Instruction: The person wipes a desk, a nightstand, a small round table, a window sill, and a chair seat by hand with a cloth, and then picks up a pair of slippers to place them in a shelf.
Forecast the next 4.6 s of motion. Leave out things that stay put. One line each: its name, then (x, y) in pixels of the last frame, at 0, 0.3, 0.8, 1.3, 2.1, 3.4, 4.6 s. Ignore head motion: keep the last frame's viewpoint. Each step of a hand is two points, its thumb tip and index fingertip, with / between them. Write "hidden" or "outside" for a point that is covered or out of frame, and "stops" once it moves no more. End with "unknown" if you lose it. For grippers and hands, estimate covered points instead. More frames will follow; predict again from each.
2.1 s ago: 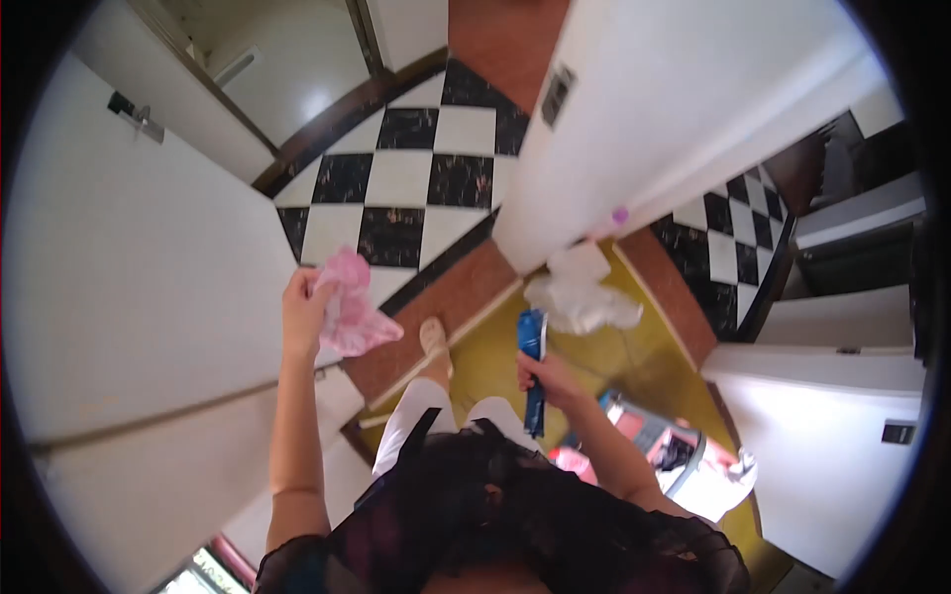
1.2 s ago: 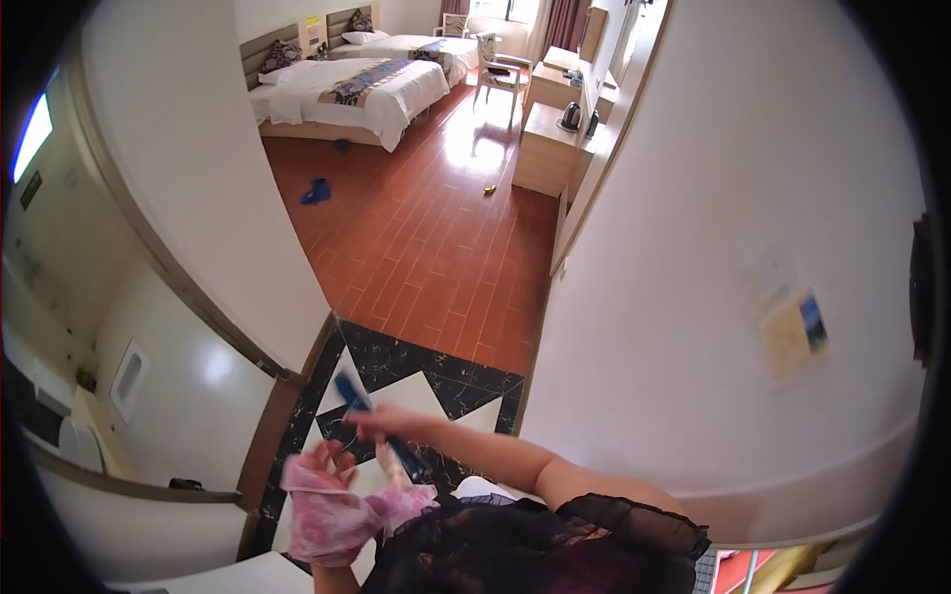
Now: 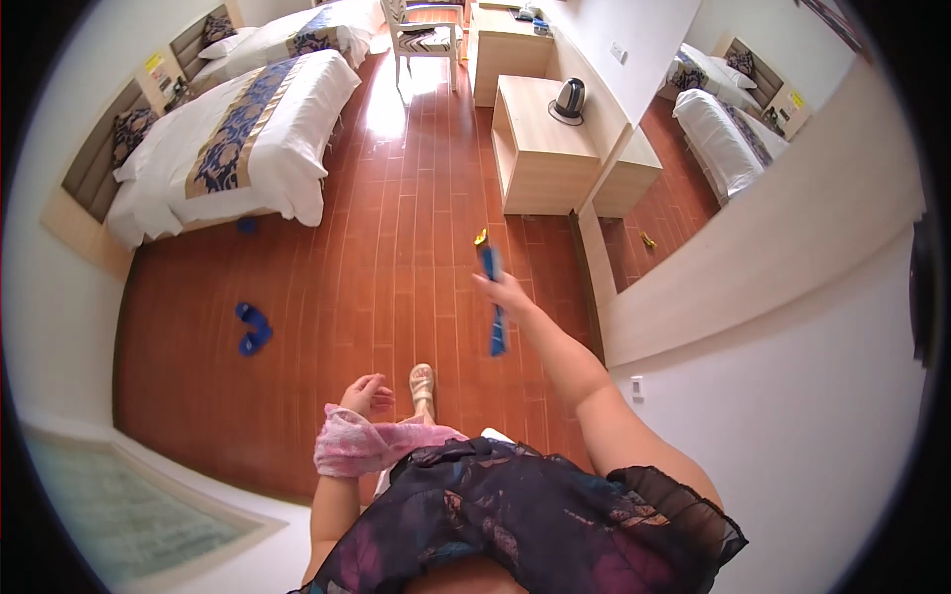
pink patterned cloth: (361, 443) (339, 290) (372, 92) (404, 49) (439, 10) outside (500, 3)
long blue toiletry packet: (493, 300) (586, 362) (526, 130) (516, 42) (529, 15) stops
left hand: (375, 380)/(383, 381) (351, 241)/(357, 247) (389, 83)/(383, 96) (412, 46)/(412, 53) (441, 10)/(445, 13) outside/(464, 0) (489, 7)/(491, 9)
right hand: (475, 279)/(481, 283) (576, 334)/(579, 345) (526, 112)/(528, 118) (517, 32)/(514, 32) (531, 8)/(531, 12) (511, 5)/(513, 4) (510, 0)/(510, 1)

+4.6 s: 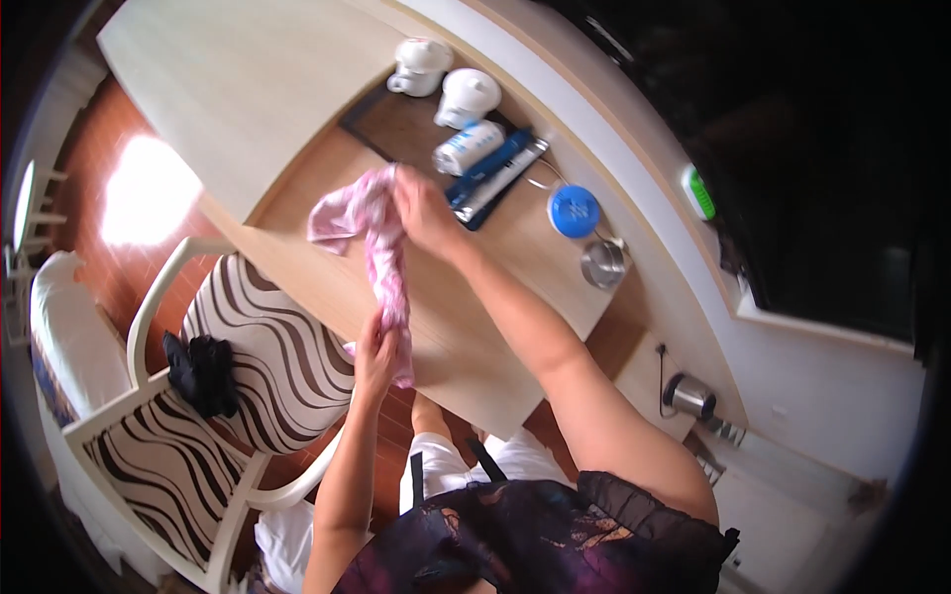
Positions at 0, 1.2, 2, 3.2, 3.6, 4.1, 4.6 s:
pink patterned cloth: (379, 245) (573, 364) (552, 369) (570, 359) (556, 362) (542, 347) (637, 451)
round metal ashtray: (602, 263) (563, 284) (545, 275) (599, 262) (614, 256) stops
left hand: (399, 335)/(396, 314) (536, 302)/(545, 290) (522, 265)/(528, 251) (572, 256)/(572, 245) (571, 252)/(562, 241) (443, 321)/(444, 308) (608, 482)/(599, 481)
right hand: (399, 191)/(394, 182) (580, 305)/(591, 289) (540, 307)/(539, 301) (608, 278)/(615, 267) (539, 308)/(547, 291) (482, 372)/(473, 360) (691, 445)/(689, 438)

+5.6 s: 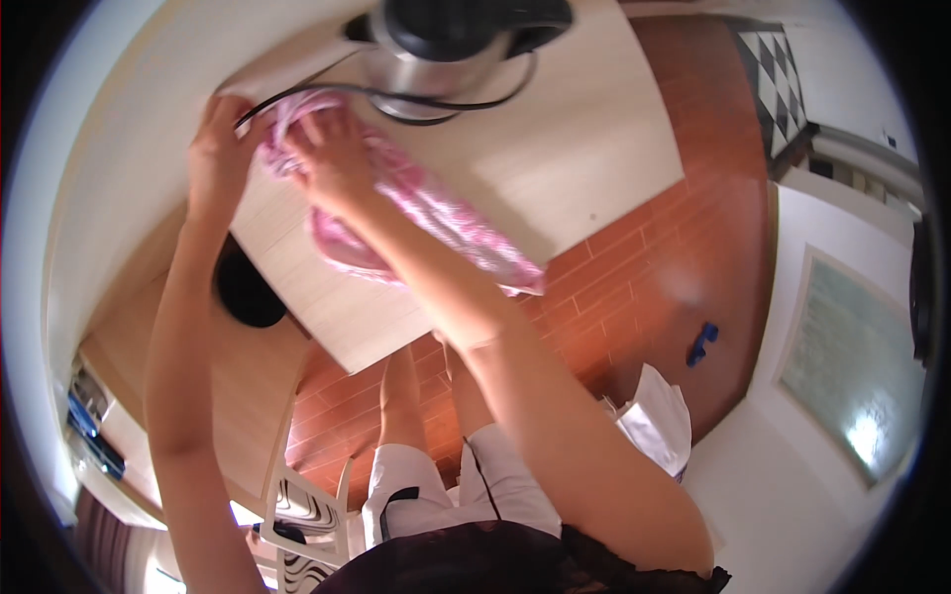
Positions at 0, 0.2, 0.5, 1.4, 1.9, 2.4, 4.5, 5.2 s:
pink patterned cloth: (409, 208) (453, 241) (613, 127) (430, 242) (364, 336) (409, 285) (592, 191) outside
steel electric kettle: (438, 48) (438, 48) (438, 48) (438, 48) (438, 48) (438, 48) (438, 48) outside
black power cord with plug: (334, 86) (348, 132) (308, 146) (308, 146) (308, 146) (308, 146) (403, 123) (374, 129)
left hand: (255, 118)/(251, 107) (245, 153)/(241, 148) (275, 183)/(258, 168) (377, 371)/(370, 357) (308, 433)/(311, 417) (395, 110)/(296, 93) (349, 156)/(329, 127) (530, 16)/outside
right hand: (299, 180)/(290, 149) (406, 221)/(398, 193) (584, 138)/(599, 115) (417, 229)/(427, 195) (359, 284)/(361, 247) (460, 251)/(439, 240) (581, 207)/(579, 178) outside

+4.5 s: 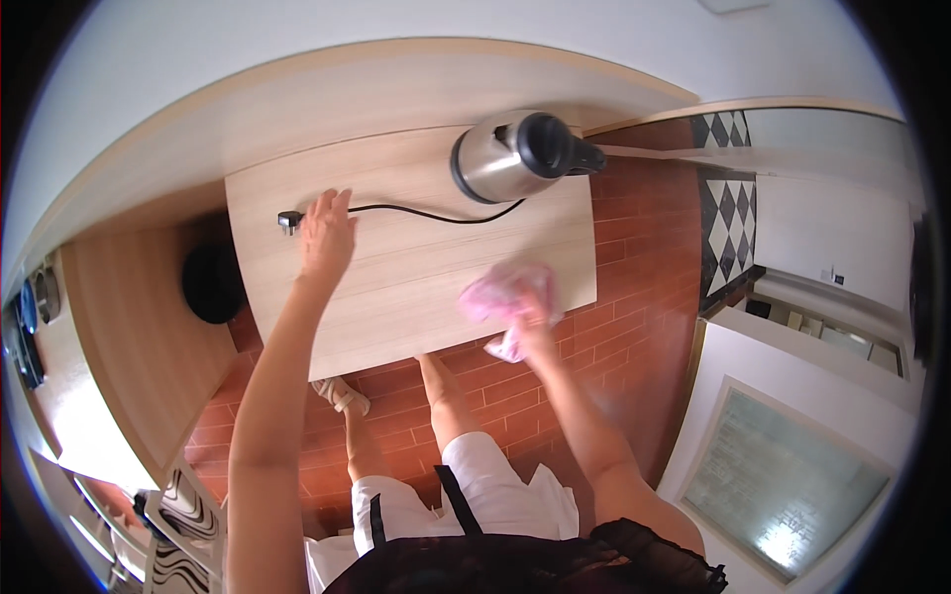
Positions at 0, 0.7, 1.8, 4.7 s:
pink patterned cloth: (508, 300) (547, 112) (293, 293) (78, 445)
left hand: (348, 221)/(343, 194) (505, 166)/(501, 119) (314, 411)/(286, 393) (151, 565)/(152, 564)
right hand: (497, 310)/(501, 288) (525, 152)/(526, 140) (275, 325)/(268, 294) (81, 457)/(64, 446)

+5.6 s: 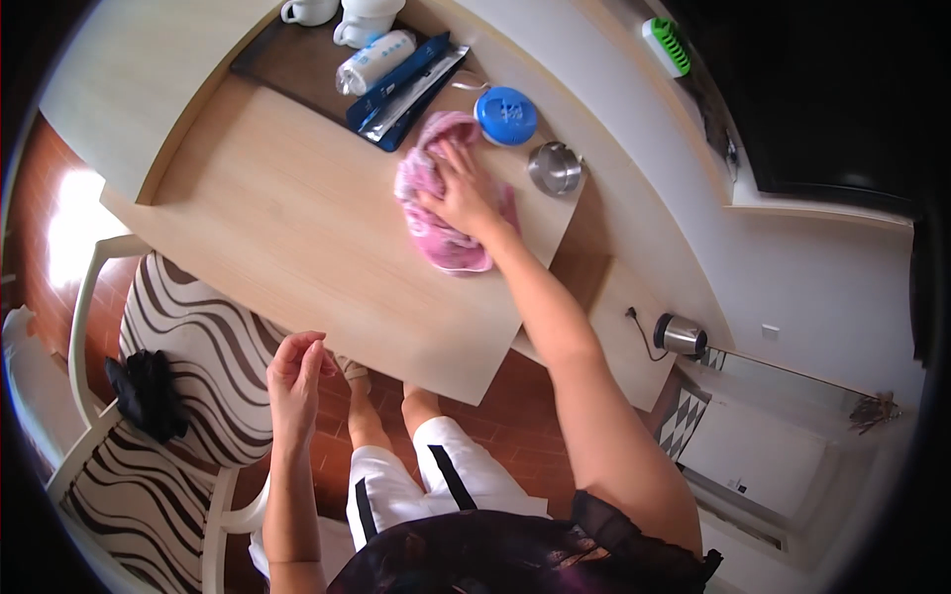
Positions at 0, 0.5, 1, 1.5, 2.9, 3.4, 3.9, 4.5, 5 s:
pink patterned cloth: (446, 200) (358, 306) (274, 440) hidden hidden outside outside outside outside
left hand: (321, 342)/(328, 338) (269, 471)/(260, 465) (292, 573)/(286, 566) outside outside outside outside outside outside
right hand: (434, 198)/(447, 155) (334, 305)/(332, 263) (271, 452)/(267, 413) (174, 590)/(171, 573) unknown

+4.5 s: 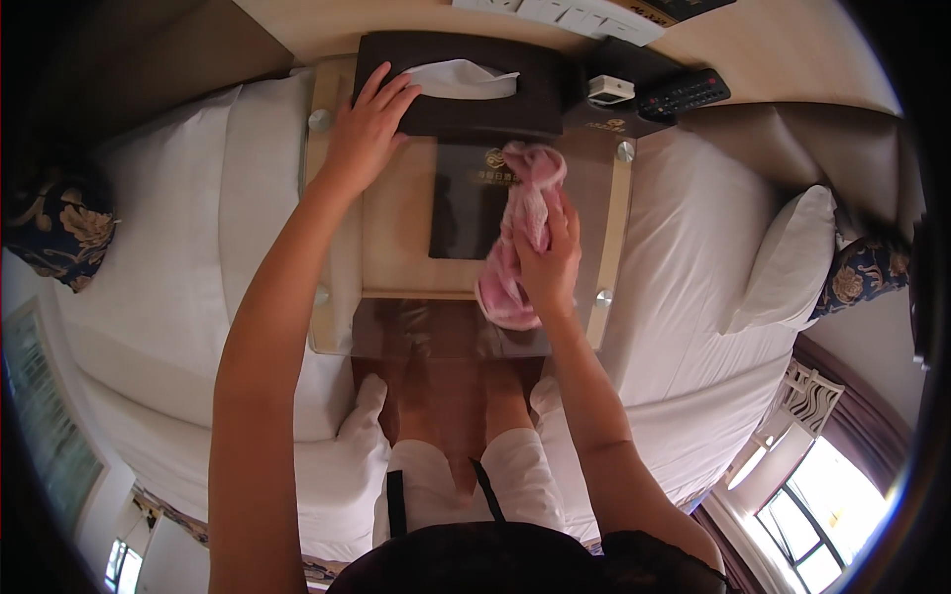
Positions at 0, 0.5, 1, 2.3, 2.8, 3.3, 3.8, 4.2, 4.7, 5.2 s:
pink patterned cloth: (523, 235) (511, 169) (570, 208) (490, 401) (346, 280) (393, 270) (587, 248) (499, 274) (437, 291) (584, 303)
dark tissue box: (461, 89) (414, 132) (450, 98) (461, 105) (461, 105) (461, 105) (461, 105) (461, 105) (461, 105) hidden
left hand: (396, 133)/(416, 87) (378, 180)/(390, 139) (390, 149)/(403, 109) (315, 367)/(298, 349) (369, 344)/(341, 312) (359, 343)/(332, 310) (360, 335)/(339, 305) (362, 338)/(348, 308) (294, 357)/(291, 335) (321, 374)/(316, 349)
right hand: (509, 229)/(536, 186) (506, 169)/(502, 117) (573, 219)/(596, 182) (492, 392)/(488, 380) (397, 281)/(402, 272) (449, 322)/(445, 315) (561, 304)/(570, 266) (500, 295)/(498, 266) (428, 323)/(428, 293) (554, 330)/(567, 309)

